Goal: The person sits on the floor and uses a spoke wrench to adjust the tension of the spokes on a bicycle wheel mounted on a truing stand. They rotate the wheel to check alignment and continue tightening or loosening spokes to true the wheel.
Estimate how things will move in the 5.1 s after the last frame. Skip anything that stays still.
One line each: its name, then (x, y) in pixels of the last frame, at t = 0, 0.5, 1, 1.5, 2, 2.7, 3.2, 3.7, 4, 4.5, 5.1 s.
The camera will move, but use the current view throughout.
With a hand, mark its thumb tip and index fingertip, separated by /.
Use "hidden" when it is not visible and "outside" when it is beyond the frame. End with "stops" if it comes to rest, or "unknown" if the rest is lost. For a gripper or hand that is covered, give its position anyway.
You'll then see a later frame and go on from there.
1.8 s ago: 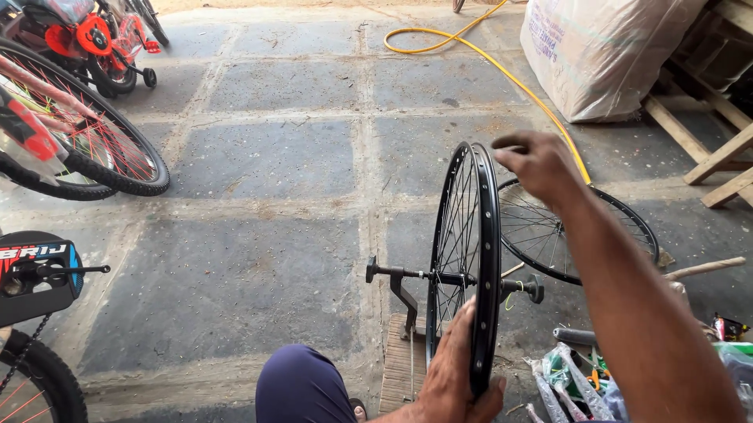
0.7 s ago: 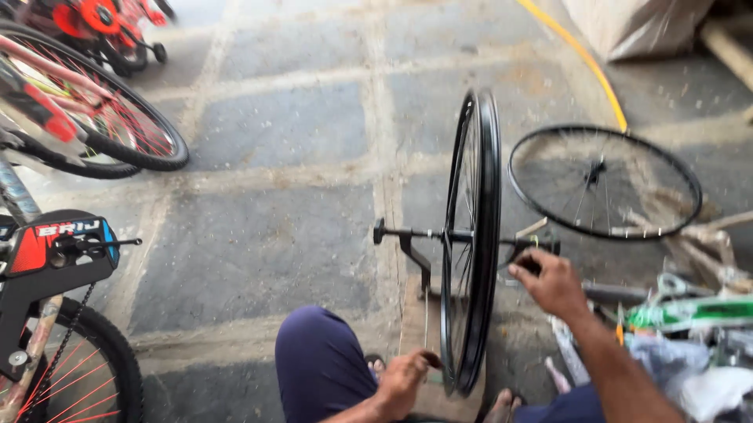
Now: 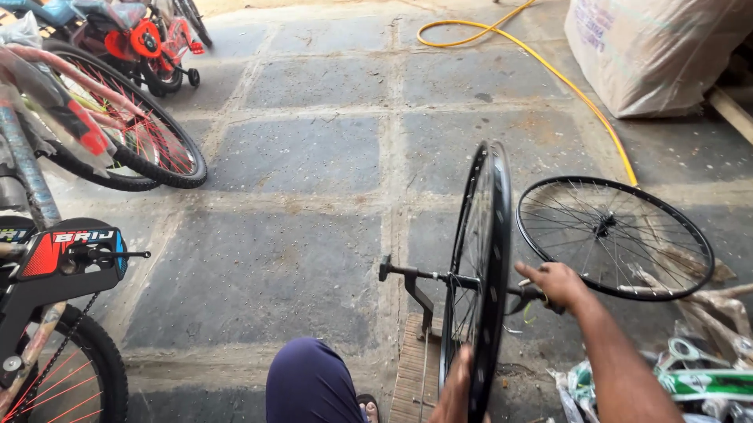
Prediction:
metal truing stand with wooden base: (442, 335) (443, 333) (447, 334) (455, 339) (455, 343) (459, 341) stops
left hand: (488, 394)/(464, 354) (415, 252)/(400, 247) (404, 254)/(401, 255) (402, 258)/(397, 259) (400, 258)/(396, 260) (398, 257)/(393, 259) (398, 258)/(393, 260) (436, 241)/(419, 231) (467, 235)/(472, 237) (466, 237)/(473, 241) (463, 231)/(471, 232)
right hand: (516, 260)/(532, 275) (519, 270)/(538, 275) (516, 280)/(543, 266) (520, 284)/(541, 283) (523, 278)/(539, 290) (556, 300)/(542, 299) (555, 314)/(546, 298) (564, 295)/(551, 296) (567, 295)/(555, 298) (571, 296)/(561, 287) (571, 299)/(564, 281)

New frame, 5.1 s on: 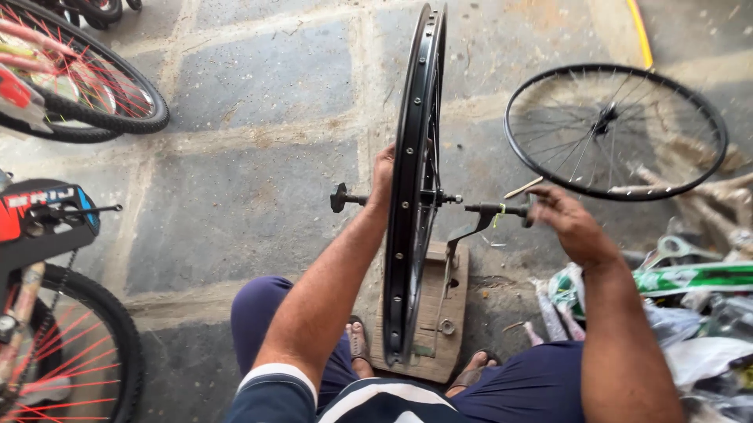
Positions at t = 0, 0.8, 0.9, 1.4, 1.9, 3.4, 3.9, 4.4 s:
black spoked bicycle wheel: (414, 194) (390, 149) (453, 105) (685, 62) (655, 118) hidden hidden (607, 143)
metal truing stand with wooden base: (429, 258) (420, 278) (420, 278) (435, 258) (429, 257) (410, 324) (410, 324) (420, 261)
left hand: (416, 143)/(427, 143) (211, 24)/outside (291, 3)/outside (380, 196)/(358, 184) (383, 212)/(350, 187) outside unknown
right hand: (542, 205)/(538, 186) (427, 308)/(479, 234) (461, 306)/(511, 234) (631, 199)/(657, 179) (614, 183)/(668, 182) unknown

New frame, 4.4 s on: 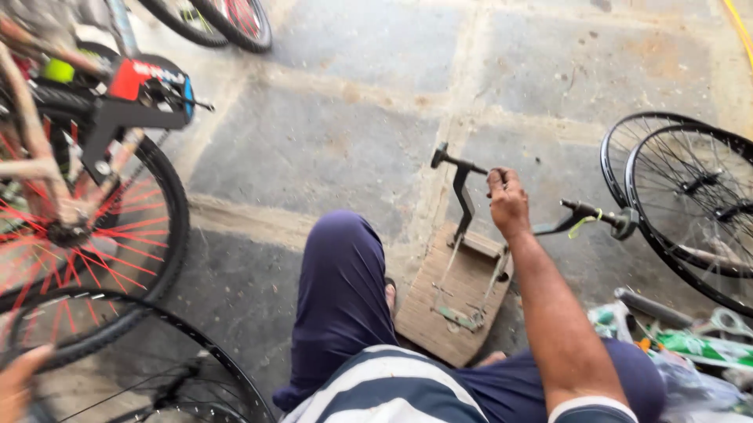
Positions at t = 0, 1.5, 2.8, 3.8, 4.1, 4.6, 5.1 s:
black spoked bicycle wheel: (159, 382) (268, 177) (271, 178) (277, 187) (273, 160) outside outside
left hand: (69, 341)/(35, 348) (244, 204)/(225, 181) (239, 202)/(221, 181) (233, 204)/(224, 174) (244, 192)/(230, 154) (517, 304)/(556, 283) outside
right hand: (492, 168)/(491, 169) (503, 177)/(500, 201) (487, 168)/(481, 188) (645, 212)/(640, 231) (641, 208)/(651, 195) (570, 75)/(509, 42) outside/(732, 170)

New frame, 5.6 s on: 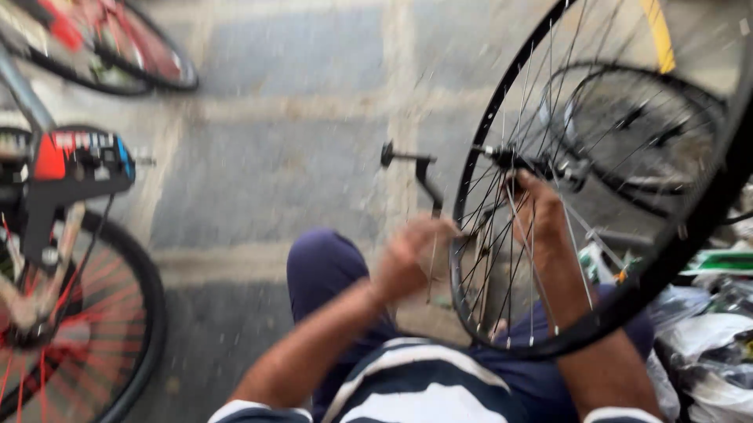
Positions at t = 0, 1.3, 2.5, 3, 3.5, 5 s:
black spoked bicycle wheel: (571, 170) (522, 173) (482, 175) (478, 175) (472, 175) (478, 176)
metal truing stand with wooden base: (459, 247) (459, 247) (459, 247) (461, 211) (465, 205) (464, 203)
left hand: (445, 263)/(452, 230) (344, 214)/(331, 203) (473, 166)/(474, 156) stops
right hand: (528, 170)/(517, 170) (488, 186)/(483, 188) (468, 188)/(466, 192) (580, 173)/(585, 172) (588, 175)/(584, 160) (592, 174)/(587, 163)

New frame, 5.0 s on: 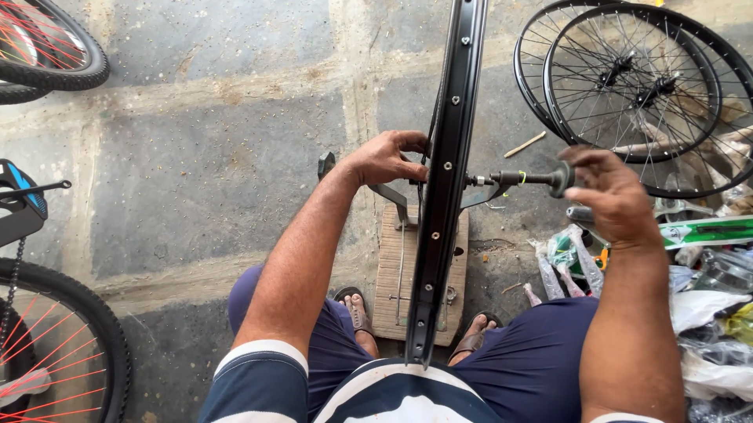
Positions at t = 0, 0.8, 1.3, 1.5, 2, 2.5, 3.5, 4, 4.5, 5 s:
black spoked bicycle wheel: (442, 179) (445, 178) (448, 178) (452, 178) (448, 193) (440, 187) (446, 190) (451, 185) stops
metal truing stand with wooden base: (425, 229) (426, 228) (426, 228) (428, 228) (431, 240) stops
left hand: (432, 177)/(433, 148) (433, 179)/(432, 151) (434, 180)/(432, 151) (434, 179)/(432, 150) (424, 179)/(429, 148) (424, 180)/(428, 141) (423, 186)/(430, 149) (427, 191)/(432, 157) (430, 192)/(432, 158) (431, 197)/(431, 157)
right hand: (575, 173)/(568, 156) (573, 181)/(568, 160) (571, 184)/(567, 158) (575, 182)/(569, 160) (549, 224)/(538, 226) (441, 288)/(439, 301) (438, 303)/(437, 294) (444, 297)/(443, 299) (446, 298)/(444, 300) (527, 235)/(544, 217)

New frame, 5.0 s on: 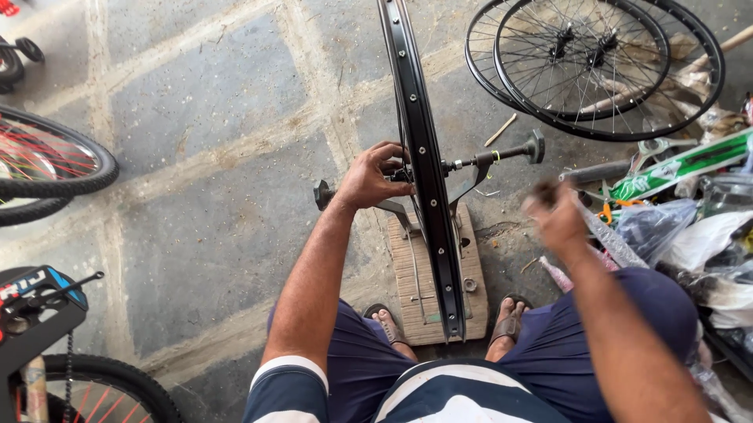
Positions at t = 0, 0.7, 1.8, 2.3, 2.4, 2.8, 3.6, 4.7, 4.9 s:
metal truing stand with wooden base: (433, 233) (428, 228) (418, 227) stops
left hand: (419, 192)/(410, 158) (421, 193)/(413, 161) (360, 165)/(341, 170) (360, 169)/(341, 169) (357, 170)/(338, 170) (360, 167)/(338, 169) (360, 167)/(344, 168) stops
right hand: (519, 204)/(529, 184) (551, 123)/(539, 136) (519, 118)/(525, 112) (501, 155)/(500, 129) (518, 163)/(507, 137) (502, 144)/(510, 128) (500, 138)/(521, 126) (503, 133)/(522, 123) (508, 139)/(523, 134)

